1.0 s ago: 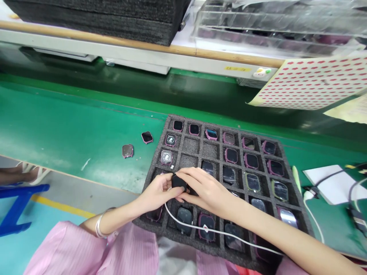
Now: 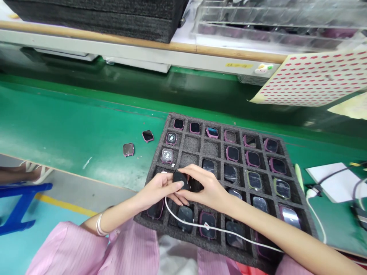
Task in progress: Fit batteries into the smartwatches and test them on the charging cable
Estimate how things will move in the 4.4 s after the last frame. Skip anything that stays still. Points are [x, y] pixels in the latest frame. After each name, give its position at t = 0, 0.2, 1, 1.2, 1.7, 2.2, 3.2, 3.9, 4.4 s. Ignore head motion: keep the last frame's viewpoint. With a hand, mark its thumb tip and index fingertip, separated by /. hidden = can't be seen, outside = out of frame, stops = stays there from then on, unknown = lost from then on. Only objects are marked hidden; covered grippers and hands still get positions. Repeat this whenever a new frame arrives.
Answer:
white charging cable with black dock: [177, 183] [176, 184] [176, 184] [177, 182] [184, 182] [192, 188] [191, 190] [190, 186] [201, 189]
black smartwatch body: [180, 180] [180, 181] [180, 184] [187, 176] [190, 164] stops
black smartwatch body: [209, 167] [209, 167] [209, 167] [210, 167] [210, 167] [200, 187] [194, 189] [199, 186] [212, 171]
left hand: [185, 184]/[187, 186] [187, 189]/[187, 185] [187, 190]/[185, 185] [188, 195]/[188, 182] [194, 195]/[189, 189] [205, 208]/[203, 185] [204, 196]/[199, 192] [203, 200]/[198, 188] [212, 208]/[208, 197]
right hand: [179, 190]/[177, 173] [180, 191]/[177, 175] [180, 193]/[177, 176] [186, 182]/[184, 168] [207, 173]/[208, 166] [202, 194]/[202, 178] [192, 198]/[192, 180] [201, 192]/[200, 175] [232, 181]/[231, 173]

